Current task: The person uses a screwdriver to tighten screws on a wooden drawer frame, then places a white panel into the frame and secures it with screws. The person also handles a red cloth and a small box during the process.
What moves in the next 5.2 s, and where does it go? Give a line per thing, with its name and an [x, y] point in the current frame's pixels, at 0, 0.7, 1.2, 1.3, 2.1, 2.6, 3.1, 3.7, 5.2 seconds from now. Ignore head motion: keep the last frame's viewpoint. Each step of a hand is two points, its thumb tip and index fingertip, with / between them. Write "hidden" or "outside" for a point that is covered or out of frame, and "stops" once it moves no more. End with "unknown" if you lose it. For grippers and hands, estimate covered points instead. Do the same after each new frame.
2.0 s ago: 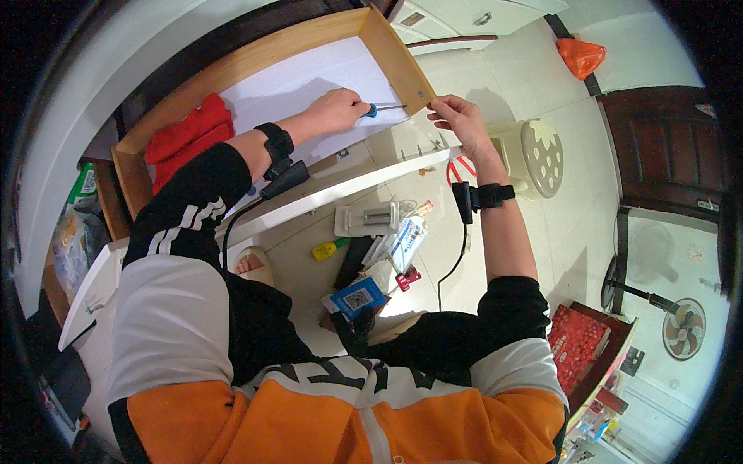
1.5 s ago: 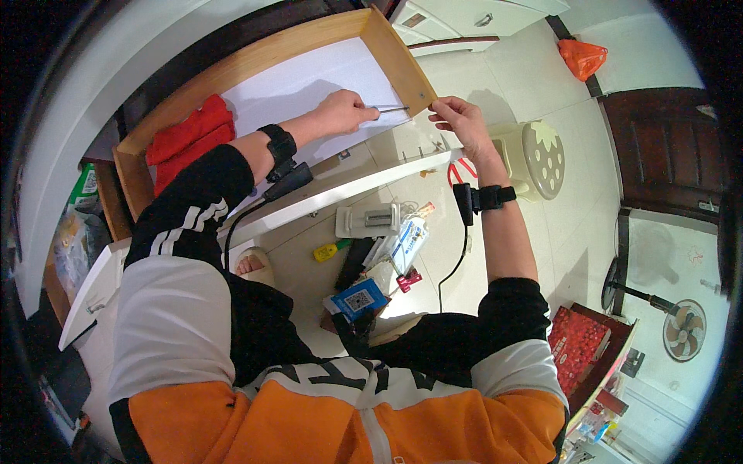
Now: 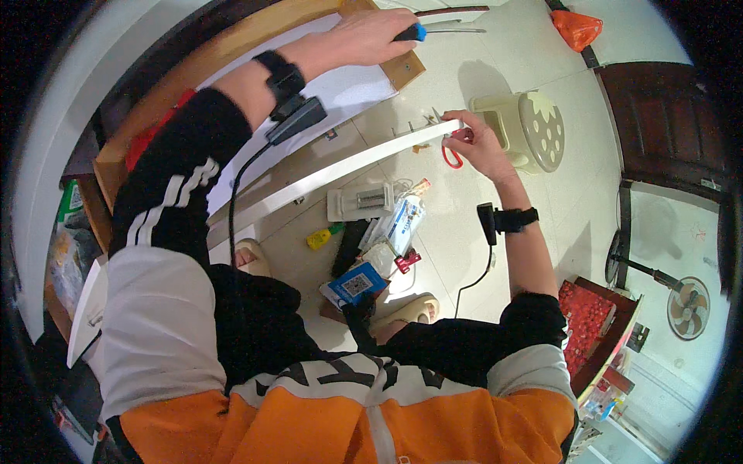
blue and black screwdriver: [419, 32] [420, 38] [422, 40] [422, 41] [422, 40] [424, 40] [428, 33] [421, 49] [429, 56]
white drawer front panel: [329, 169] [335, 159] [341, 156] [343, 154] [337, 136] [345, 154] [344, 154] [340, 149] [354, 165]
left hand: [410, 42]/[407, 30] [407, 49]/[403, 42] [407, 49]/[404, 45] [407, 51]/[403, 46] [408, 51]/[405, 45] [410, 51]/[408, 46] [425, 47]/[418, 43] [417, 58]/[412, 54] [419, 73]/[418, 62]
right hand: [448, 142]/[444, 118] [456, 113]/[462, 94] [458, 104]/[463, 82] [461, 103]/[467, 81] [456, 83]/[463, 55] [443, 75]/[441, 66] [479, 69]/[433, 64] [485, 66]/[443, 58] [496, 77]/[455, 73]

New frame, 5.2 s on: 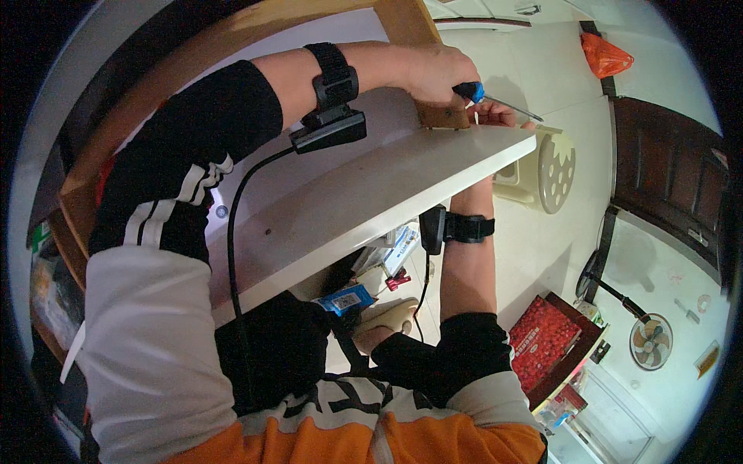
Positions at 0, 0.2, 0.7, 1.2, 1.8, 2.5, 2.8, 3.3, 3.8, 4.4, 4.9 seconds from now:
blue and black screwdriver: [476, 92] [476, 89] [454, 54] [455, 62] [456, 64] [455, 62] [451, 57] [438, 54] [442, 55] [457, 18] [365, 116]
white drawer front panel: [366, 202] [367, 203] [358, 203] [364, 204] [364, 208] [364, 211] [366, 196] [359, 175] [351, 201] stops
left hand: [460, 109]/[460, 94] [457, 102]/[456, 87] [447, 74]/[439, 50] [450, 83]/[439, 55] [448, 86]/[444, 55] [449, 81]/[444, 53] [448, 80]/[441, 52] [436, 80]/[427, 51] [438, 79]/[429, 52] [466, 56]/[435, 32] [367, 128]/[349, 127]
right hand: [537, 129]/[496, 113] [537, 130]/[494, 113] [540, 151]/[502, 124] [533, 131]/[498, 117] [524, 106]/[469, 116] [477, 95]/[454, 93] [486, 81]/[463, 87] [506, 78]/[479, 91] [432, 95]/[434, 92] [438, 97]/[430, 88] [438, 94]/[426, 79]

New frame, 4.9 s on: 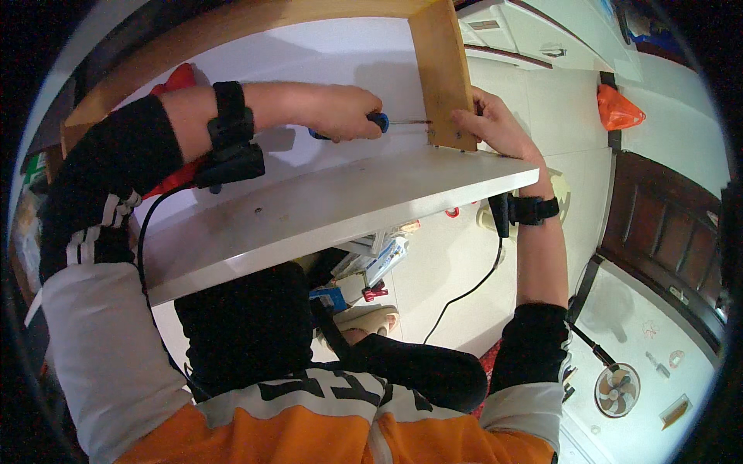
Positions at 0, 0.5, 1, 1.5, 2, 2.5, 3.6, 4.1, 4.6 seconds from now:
blue and black screwdriver: [380, 122] [399, 136] [401, 136] [401, 137] [399, 138] [400, 138] [404, 129] [409, 137] [401, 138]
left hand: [379, 133]/[361, 129] [396, 151]/[386, 134] [401, 151]/[390, 146] [401, 152]/[389, 149] [400, 152]/[386, 150] [401, 152]/[387, 151] [403, 138]/[387, 133] [404, 147]/[386, 147] [409, 135]/[388, 152]

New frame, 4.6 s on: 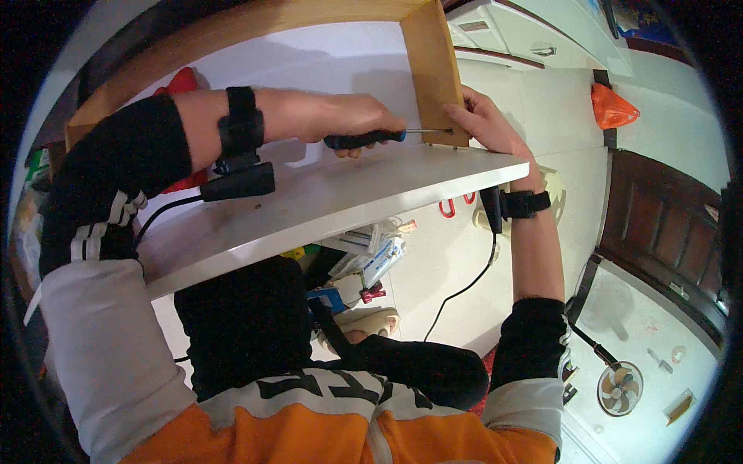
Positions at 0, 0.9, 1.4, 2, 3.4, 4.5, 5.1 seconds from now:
blue and black screwdriver: [395, 136] [396, 136] [398, 139] [395, 134] [343, 93] [423, 334] [368, 391]
left hand: [403, 132]/[382, 149] [403, 132]/[393, 149] [403, 151]/[383, 133] [403, 137]/[383, 154] [443, 68]/[397, 57] [428, 348]/[412, 341] [379, 400]/[371, 398]
right hand: [445, 109]/[435, 96] [443, 108]/[434, 97] [443, 108]/[435, 94] [444, 108]/[437, 96] [444, 173]/[436, 180] [514, 202]/[491, 208] [509, 328]/[491, 334]

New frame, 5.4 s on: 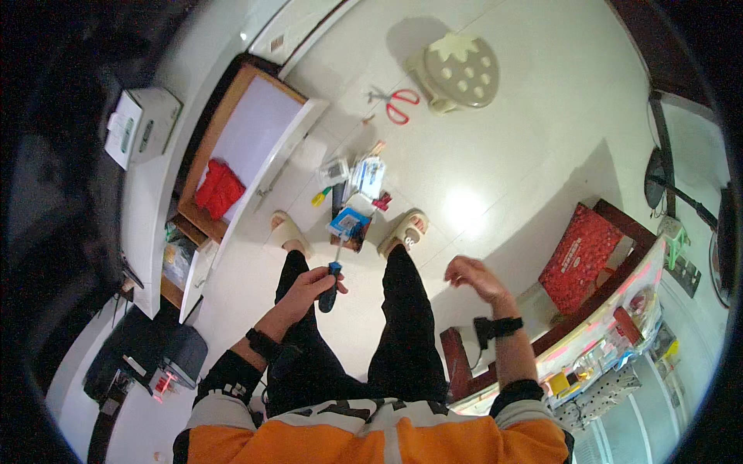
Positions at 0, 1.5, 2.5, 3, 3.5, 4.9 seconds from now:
blue and black screwdriver: [333, 273] [460, 142] [422, 115] [416, 116] [408, 117] [430, 113]
red-handled scissors: [395, 102] [395, 102] [395, 102] [395, 102] [397, 110] [374, 103]
small brown screw piece: [371, 96] [371, 96] [371, 96] [371, 96] [371, 96] [383, 66]
left hand: [335, 277]/[343, 278] [459, 138]/[469, 135] [417, 119]/[415, 107] [415, 117]/[413, 108] [406, 119]/[404, 107] [417, 106]/[422, 100]
right hand: [457, 263]/[451, 274] [540, 110]/[547, 135] [392, 92]/[404, 88] [375, 115]/[367, 121] [394, 97]/[392, 101] [375, 71]/[375, 70]

